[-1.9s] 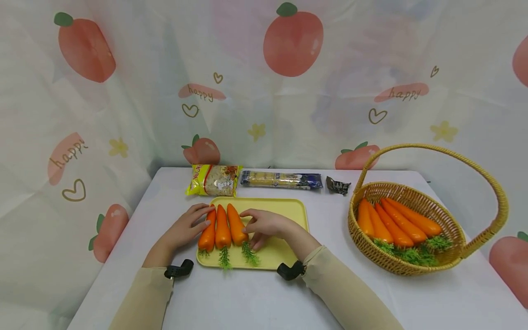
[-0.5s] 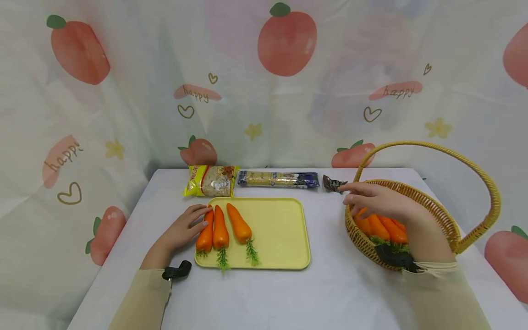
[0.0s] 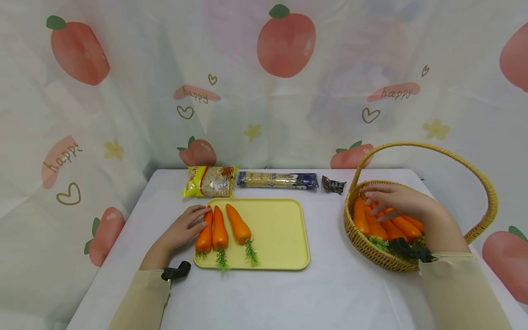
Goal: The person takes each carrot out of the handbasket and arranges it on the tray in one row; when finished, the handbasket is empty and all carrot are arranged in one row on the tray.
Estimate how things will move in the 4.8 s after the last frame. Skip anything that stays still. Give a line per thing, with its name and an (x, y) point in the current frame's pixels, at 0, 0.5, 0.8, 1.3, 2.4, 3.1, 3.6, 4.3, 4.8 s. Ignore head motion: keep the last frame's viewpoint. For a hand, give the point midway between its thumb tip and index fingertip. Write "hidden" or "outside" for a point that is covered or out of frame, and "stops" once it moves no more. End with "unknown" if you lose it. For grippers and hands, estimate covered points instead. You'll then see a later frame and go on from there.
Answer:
orange carrot with green leaves: (360, 217) (360, 217) (360, 217) (359, 218) (360, 217) (367, 215) (375, 211) (378, 206) (375, 206)
right hand: (372, 194) (372, 195) (371, 198) (372, 199) (370, 206) (371, 204) (375, 201) (378, 195) (377, 196)

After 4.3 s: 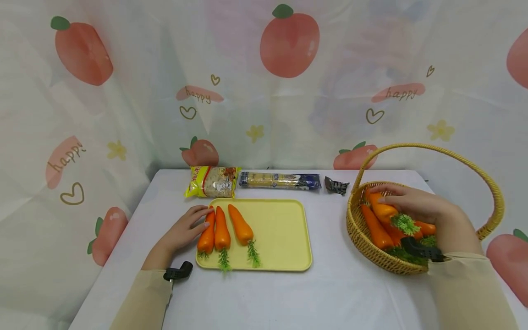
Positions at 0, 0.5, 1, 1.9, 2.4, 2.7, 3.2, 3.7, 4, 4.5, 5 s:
orange carrot with green leaves: (381, 207) (379, 208) (361, 208) (299, 207) (276, 211) (266, 215) (258, 219) (255, 222) (252, 224) stops
right hand: (382, 197) (380, 197) (363, 199) (302, 199) (279, 204) (269, 209) (261, 213) (259, 217) stops

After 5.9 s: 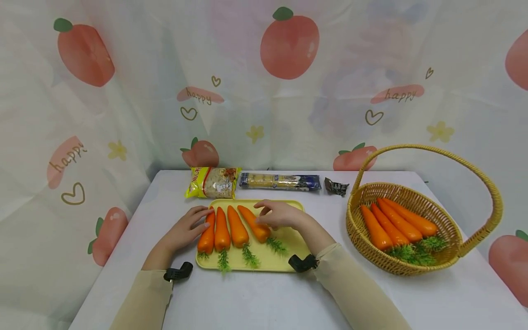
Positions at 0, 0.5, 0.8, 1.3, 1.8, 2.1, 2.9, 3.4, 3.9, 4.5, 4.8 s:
orange carrot with green leaves: (375, 229) (375, 229) (375, 229) (375, 229) (375, 229) (372, 231) (369, 232) (370, 232) (372, 231) (376, 220) (376, 208)
right hand: (264, 214) (290, 203) (326, 199) (378, 198) (383, 204) (379, 208) (372, 218) (373, 222) (374, 226) (379, 214) (379, 204)

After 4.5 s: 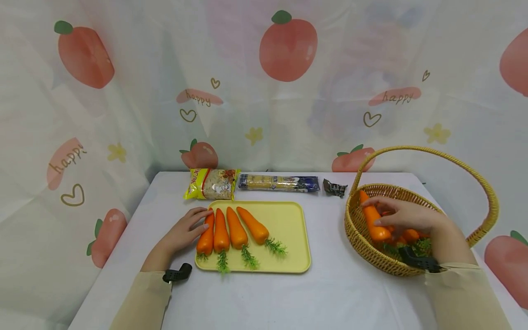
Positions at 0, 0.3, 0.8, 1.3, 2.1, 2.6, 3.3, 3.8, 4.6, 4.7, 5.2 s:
orange carrot with green leaves: (374, 221) (374, 209) (367, 207) (344, 207) (303, 211) (283, 213) (272, 219) (265, 226) stops
right hand: (377, 215) (377, 205) (371, 200) (347, 199) (308, 199) (288, 201) (277, 210) (275, 217) stops

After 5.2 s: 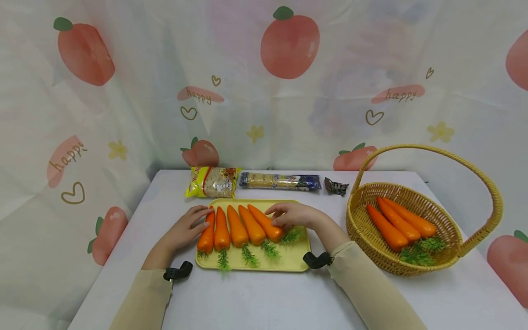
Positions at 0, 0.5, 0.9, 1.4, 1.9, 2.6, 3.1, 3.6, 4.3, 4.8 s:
dark orange carrot with green leaves: (387, 229) (387, 229) (387, 229) (387, 229) (387, 229) (387, 229) (381, 228) (374, 229) (367, 230) (369, 229)
right hand: (277, 218) (278, 218) (285, 214) (323, 203) (381, 199) (390, 208) (385, 212) (379, 218) (374, 225) (377, 226)

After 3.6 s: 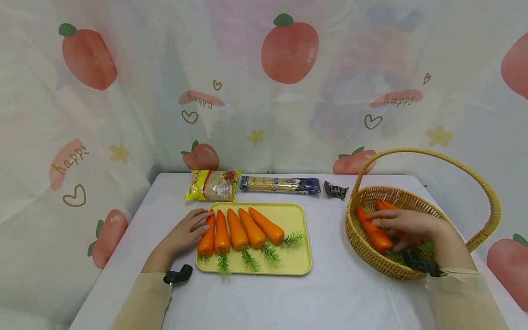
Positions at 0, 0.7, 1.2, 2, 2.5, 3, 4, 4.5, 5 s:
dark orange carrot with green leaves: (374, 232) (367, 232) (369, 232) (375, 227) (383, 213) (375, 215) (328, 210) (300, 208) (286, 215)
right hand: (378, 221) (373, 228) (377, 229) (381, 227) (384, 204) (375, 205) (329, 202) (303, 201) (290, 208)

